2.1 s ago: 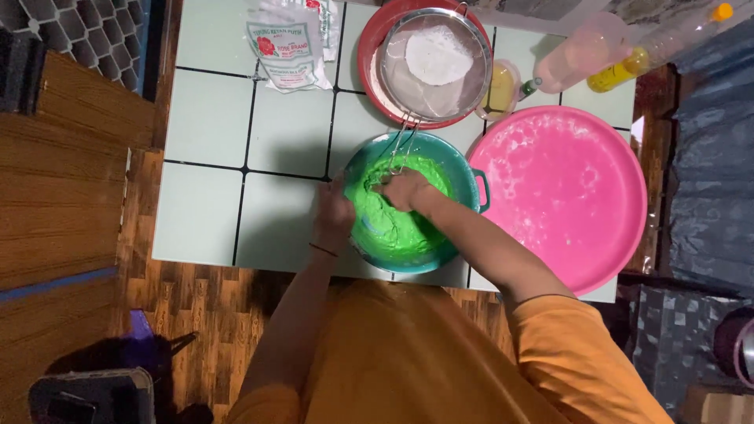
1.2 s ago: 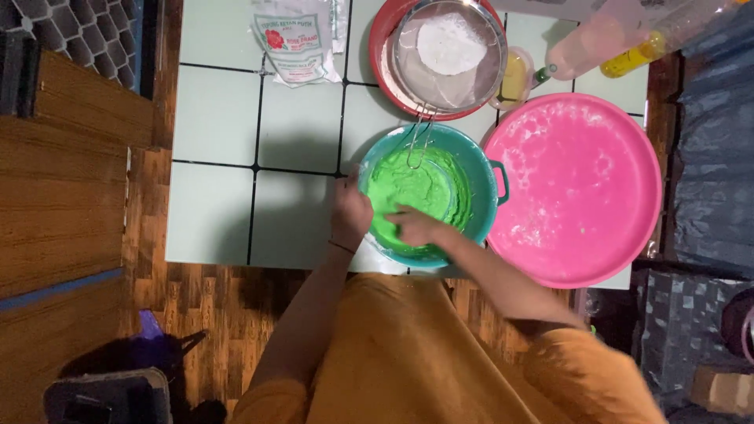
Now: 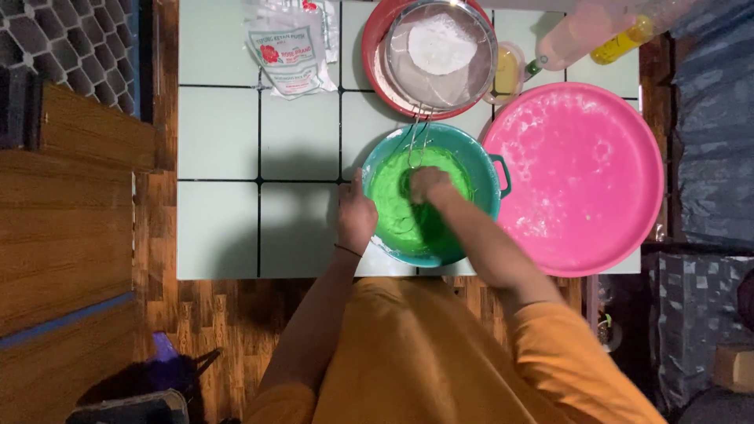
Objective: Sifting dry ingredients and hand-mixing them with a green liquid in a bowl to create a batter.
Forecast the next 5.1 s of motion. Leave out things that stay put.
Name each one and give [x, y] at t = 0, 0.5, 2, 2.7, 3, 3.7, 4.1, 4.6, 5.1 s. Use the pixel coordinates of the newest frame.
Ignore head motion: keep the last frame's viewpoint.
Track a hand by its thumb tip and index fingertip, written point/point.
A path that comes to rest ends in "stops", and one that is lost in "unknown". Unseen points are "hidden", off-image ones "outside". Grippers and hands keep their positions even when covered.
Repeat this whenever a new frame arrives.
right hand: [417, 196]/[421, 194] [389, 190]/[395, 191] [421, 233]/[411, 228] [404, 202]/[411, 186] [424, 214]/[408, 209] [398, 245]/[398, 234] [397, 229]/[391, 221] [390, 215]/[381, 201] [418, 227]/[419, 220]

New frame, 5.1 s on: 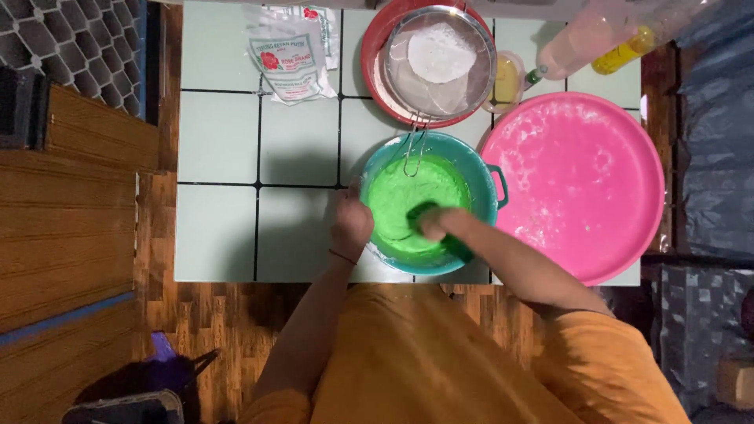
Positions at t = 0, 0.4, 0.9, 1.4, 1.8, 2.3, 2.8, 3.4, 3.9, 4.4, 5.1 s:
metal mesh sieve: [439, 62] [439, 62] [439, 62] [439, 62] [439, 62] [439, 62] [439, 62] [439, 62] [439, 62] [439, 62] [424, 144]
left hand: [360, 206]/[357, 190] [361, 210]/[359, 189] [360, 210]/[357, 192] [360, 210]/[355, 186] [360, 209]/[355, 184] [358, 207]/[355, 179] [361, 206]/[357, 184] [362, 207]/[358, 180] [360, 202]/[356, 184] [405, 146]/[401, 149] [391, 257]/[390, 250]
right hand: [416, 233]/[416, 226] [422, 238]/[425, 237] [417, 216]/[416, 212] [408, 204]/[410, 204] [423, 221]/[417, 214] [413, 200]/[414, 197] [433, 214]/[432, 215] [392, 204]/[396, 205] [395, 248]/[407, 244] [417, 226]/[425, 219] [440, 216]/[435, 209]

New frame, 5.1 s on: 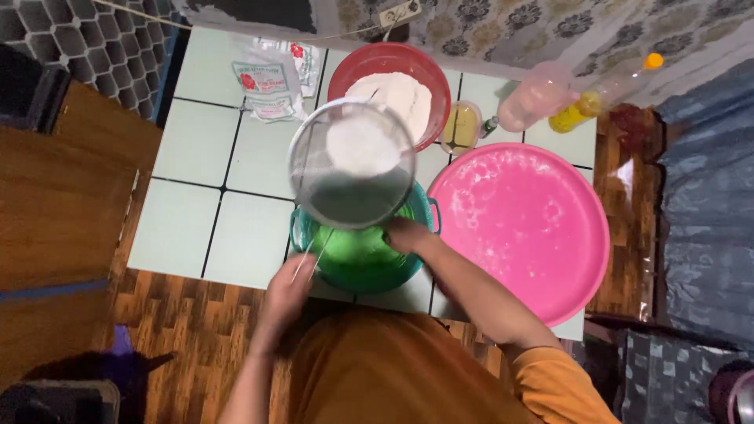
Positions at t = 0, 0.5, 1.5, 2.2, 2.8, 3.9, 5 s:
metal mesh sieve: [352, 164] [347, 225] [340, 209] [360, 203] [351, 212] [376, 218] [376, 218]
small clear plastic scoop container: hidden [380, 120] [380, 120] [380, 120] [380, 120] [380, 120] [377, 103]
left hand: [310, 263]/[315, 258] [300, 319]/[309, 315] [290, 309]/[299, 304] [303, 303]/[313, 313] [307, 314]/[321, 323] [354, 177]/[352, 186] [372, 95]/[374, 97]
right hand: [385, 240]/[384, 234] [391, 207]/[387, 202] [393, 248]/[386, 241] [396, 242]/[387, 222] [389, 225]/[387, 216] [413, 249]/[408, 233] [413, 258]/[406, 245]

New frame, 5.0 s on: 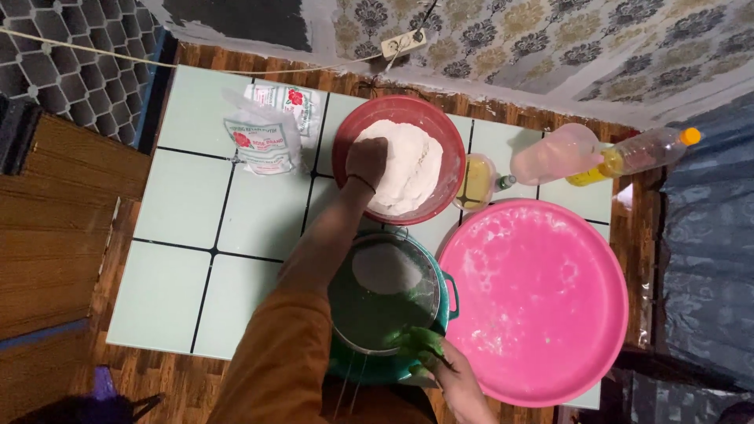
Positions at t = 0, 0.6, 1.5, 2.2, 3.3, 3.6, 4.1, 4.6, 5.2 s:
small clear plastic scoop container: [379, 153] [385, 181] [380, 240] [384, 290] [370, 146] [375, 155] [387, 168] [410, 167] [372, 271]
left hand: [375, 147]/[376, 148] [399, 181]/[383, 177] [367, 242]/[369, 237] [374, 286]/[378, 279] [367, 152]/[379, 137] [388, 179]/[381, 154] [414, 187]/[412, 181] [404, 194]/[403, 160] [357, 288]/[371, 259]
right hand: [425, 353]/[416, 332] [432, 354]/[423, 333] [452, 328]/[442, 301] [453, 335]/[442, 309] [437, 340]/[420, 326] [423, 339]/[409, 319] [432, 338]/[417, 318] [437, 338]/[424, 319] [447, 325]/[436, 298]

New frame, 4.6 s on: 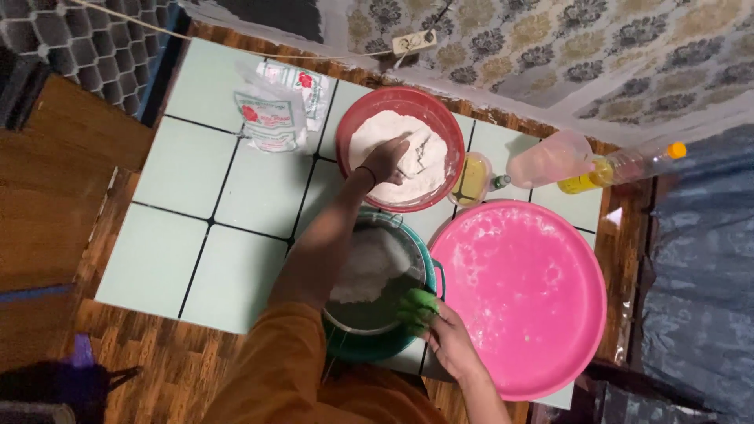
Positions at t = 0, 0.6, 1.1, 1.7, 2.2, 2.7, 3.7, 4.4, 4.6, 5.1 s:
metal mesh sieve: [372, 278] [372, 278] [372, 278] [372, 278] [372, 278] [365, 267] [371, 257] [380, 265] [377, 254] [375, 260]
small clear plastic scoop container: [411, 154] [366, 250] [373, 249] [357, 236] [391, 154] [363, 165] stops
left hand: [403, 179]/[406, 146] [350, 261]/[367, 233] [364, 256]/[381, 247] [351, 237]/[365, 226] [397, 186]/[374, 141] [326, 345]/[319, 344] [323, 322]/[318, 328] [324, 331]/[318, 340] [322, 322]/[318, 332] [321, 334]/[312, 341]
right hand: [423, 312]/[413, 294] [434, 300]/[426, 275] [443, 312]/[434, 288] [441, 316]/[434, 293] [442, 325]/[434, 302] [457, 326]/[452, 299] [443, 384]/[447, 349] [428, 348]/[431, 320] [426, 327]/[430, 301] [410, 303]/[416, 279]

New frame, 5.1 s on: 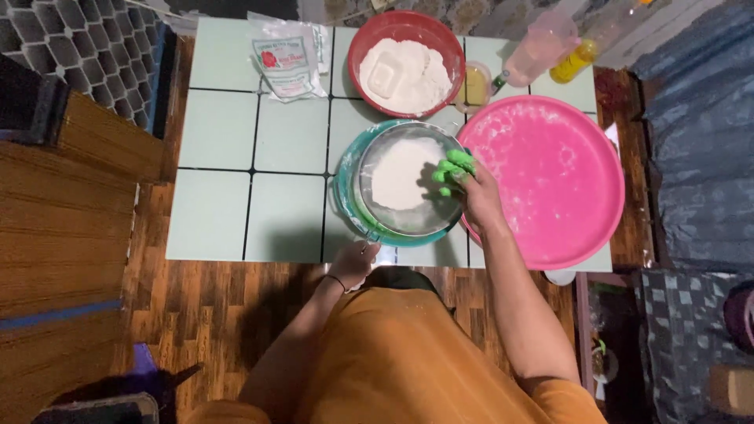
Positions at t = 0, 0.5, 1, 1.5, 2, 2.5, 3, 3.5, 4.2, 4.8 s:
metal mesh sieve: [410, 179] [406, 181] [392, 170] [396, 174] [412, 187] [409, 190] [402, 179] [395, 176] [402, 182] [399, 172]
left hand: [380, 244]/[372, 258] [376, 247]/[371, 261] [371, 240]/[367, 254] [371, 236]/[367, 251] [366, 243]/[363, 259] [369, 250]/[363, 267] [368, 246]/[363, 265] stops
right hand: [457, 172]/[456, 154] [441, 190]/[438, 173] [436, 196]/[433, 183] [440, 211]/[444, 201] [447, 210]/[451, 199] [467, 200]/[469, 187] [480, 199]/[482, 177] [476, 197]/[477, 183] [480, 198]/[483, 176] [475, 198]/[476, 176]

